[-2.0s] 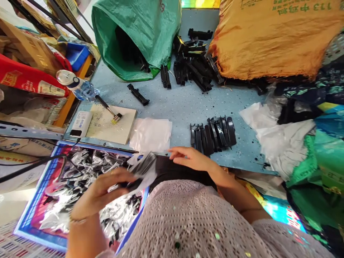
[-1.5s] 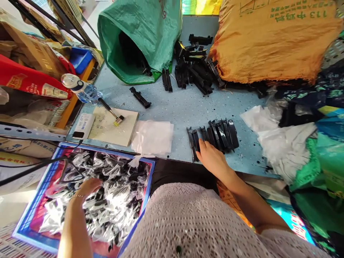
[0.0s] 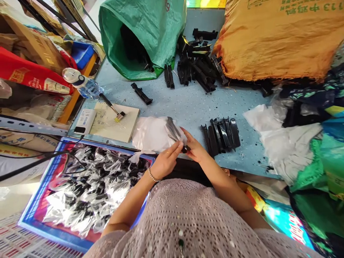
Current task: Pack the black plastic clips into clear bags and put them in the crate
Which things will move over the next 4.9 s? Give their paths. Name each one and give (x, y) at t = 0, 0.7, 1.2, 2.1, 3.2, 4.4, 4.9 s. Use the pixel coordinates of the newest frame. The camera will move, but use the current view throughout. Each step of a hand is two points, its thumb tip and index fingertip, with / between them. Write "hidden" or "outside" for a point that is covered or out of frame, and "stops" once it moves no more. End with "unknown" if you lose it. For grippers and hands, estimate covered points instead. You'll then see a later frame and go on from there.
black plastic clip: (210, 140) (210, 140) (210, 140) (204, 144) (161, 144) hidden hidden
left hand: (172, 155)/(181, 142) (103, 171)/(102, 173) unknown
right hand: (179, 141)/(176, 135) (174, 150)/(173, 150) (177, 153)/(177, 154) (209, 136)/(200, 135) (168, 161)/(160, 145) (182, 151)/(180, 149) (180, 150)/(178, 149)

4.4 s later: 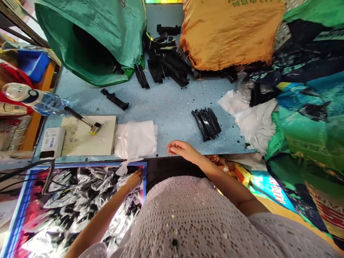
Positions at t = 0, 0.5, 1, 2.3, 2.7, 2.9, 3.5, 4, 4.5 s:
black plastic clip: (202, 125) (202, 125) (199, 120) (162, 125) (148, 130) (157, 125) (159, 138) (154, 141) (155, 139)
left hand: (145, 183)/(144, 181) (146, 177)/(146, 172) (148, 178)/(149, 177) (148, 141)/(149, 143) (145, 140)/(146, 142) (139, 141)/(137, 142) (137, 145)/(141, 143) (135, 142)/(138, 135) (132, 147)/(127, 132)
right hand: (169, 150)/(167, 148) (168, 150)/(165, 148) (194, 133)/(192, 129) (165, 131)/(164, 131) (154, 136)/(152, 138) (160, 132)/(159, 134) (165, 144)/(161, 148) (161, 146)/(154, 149) (161, 146)/(158, 147)

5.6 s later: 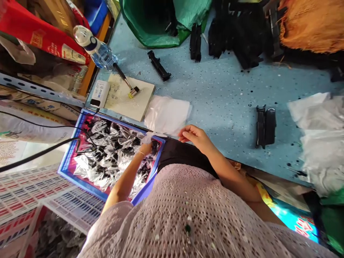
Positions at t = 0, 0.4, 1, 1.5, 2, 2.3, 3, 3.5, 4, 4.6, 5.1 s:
black plastic clip: (265, 127) (265, 127) (252, 129) (200, 113) (190, 118) (186, 123) (162, 123) hidden hidden hidden hidden
clear plastic bag: (168, 115) (168, 115) (168, 115) (167, 114) (168, 110) (168, 111) (158, 120) hidden hidden hidden hidden
left hand: (156, 149)/(154, 146) (152, 154)/(152, 154) (183, 126)/(180, 125) (176, 117)/(174, 120) (173, 123)/(181, 107) (173, 125)/(183, 109) (172, 141)/(175, 135) (99, 145)/(95, 146) (119, 132)/(118, 131) (145, 113)/(145, 101) (137, 117)/(141, 99)
right hand: (182, 133)/(181, 134) (196, 133)/(194, 133) (262, 124)/(253, 119) (205, 128)/(205, 121) (192, 128)/(194, 126) (195, 122)/(186, 130) (172, 140)/(171, 129) (179, 139)/(177, 136) (186, 138)/(184, 136) (169, 118)/(159, 110) (162, 125)/(160, 114)

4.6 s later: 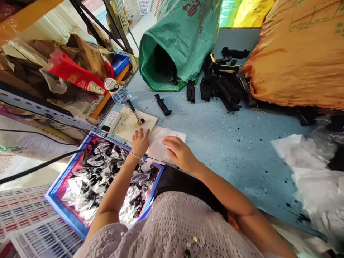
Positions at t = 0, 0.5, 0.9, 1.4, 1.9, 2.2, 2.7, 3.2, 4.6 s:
black plastic clip: (163, 105) (163, 105) (163, 105) (166, 102) (208, 129) (205, 129) (236, 164) stops
black plastic clip: hidden hidden hidden hidden hidden (234, 96) (228, 103) (204, 126) (210, 144)
black plastic clip: hidden hidden hidden hidden hidden hidden (223, 107) (231, 108) (215, 136)
left hand: (147, 139)/(148, 129) (139, 142)/(146, 127) (143, 145)/(148, 133) (173, 102)/(163, 94) (210, 136)/(207, 121) (202, 127)/(197, 122) (207, 138)/(206, 127) (208, 118)/(207, 121) (217, 145)/(210, 130)
right hand: (167, 148)/(160, 141) (162, 152)/(160, 141) (162, 145)/(160, 137) (196, 144)/(193, 139) (211, 128)/(209, 135) (204, 138)/(205, 145) (231, 108)/(240, 101) (222, 127)/(219, 123) (228, 122)/(223, 135)

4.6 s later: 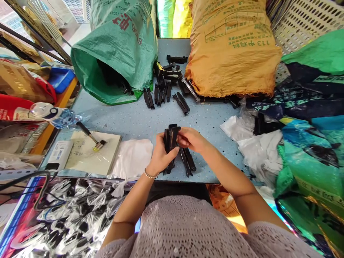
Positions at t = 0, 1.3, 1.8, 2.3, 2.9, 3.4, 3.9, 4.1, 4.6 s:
black plastic clip: (169, 149) (171, 155) (173, 155) (170, 158) (174, 157) (176, 156) (176, 157) (172, 158) (190, 157)
black plastic clip: (173, 140) (175, 151) (177, 153) (172, 152) (168, 154) (167, 154) (169, 151) (163, 146) (170, 154)
left hand: (177, 147)/(169, 134) (175, 165)/(172, 138) (175, 167)/(174, 144) (171, 162)/(169, 141) (170, 154)/(165, 137) (168, 149)/(164, 136) (169, 146)/(164, 134) (165, 142)/(160, 132) (166, 150)/(166, 145)
right hand: (178, 125)/(180, 136) (183, 150)/(185, 158) (186, 149)/(188, 153) (181, 147)/(183, 154) (177, 142)/(179, 147) (172, 144)/(177, 145) (174, 135)/(178, 141) (169, 151)/(174, 154) (182, 108)/(184, 104)

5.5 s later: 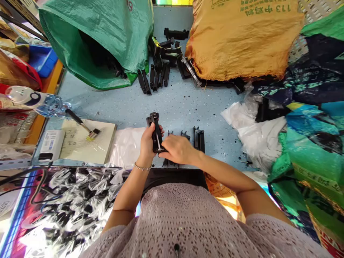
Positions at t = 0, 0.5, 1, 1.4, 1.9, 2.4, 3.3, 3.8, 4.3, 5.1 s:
black plastic clip: (199, 141) (199, 141) (199, 141) (199, 141) (199, 138) (201, 133) stops
black plastic clip: (185, 140) (185, 140) (185, 140) (185, 140) (188, 148) (193, 136) stops
black plastic clip: (155, 133) (165, 146) (172, 127) (172, 127) (172, 127) (172, 127) (172, 127) (172, 127) (172, 127) (168, 129)
black plastic clip: (191, 72) (192, 70) (160, 125) (161, 135) (155, 143) (167, 145) (135, 142) (134, 160) (128, 155) hidden
left hand: (155, 122)/(160, 123) (168, 142)/(159, 130) (168, 120)/(164, 117) (156, 124)/(165, 129) (157, 134)/(160, 138) (158, 138)/(164, 131) (119, 153)/(125, 149) (120, 158)/(125, 144) (146, 175)/(150, 162) (72, 212)/(62, 220)
right hand: (158, 151)/(165, 148) (195, 80)/(198, 76) (172, 144)/(171, 140) (162, 120)/(166, 119) (186, 147)/(185, 147) (174, 155)/(174, 138) (139, 147)/(143, 144) (144, 161)/(144, 160) (141, 171)/(137, 152) (173, 122)/(167, 122)

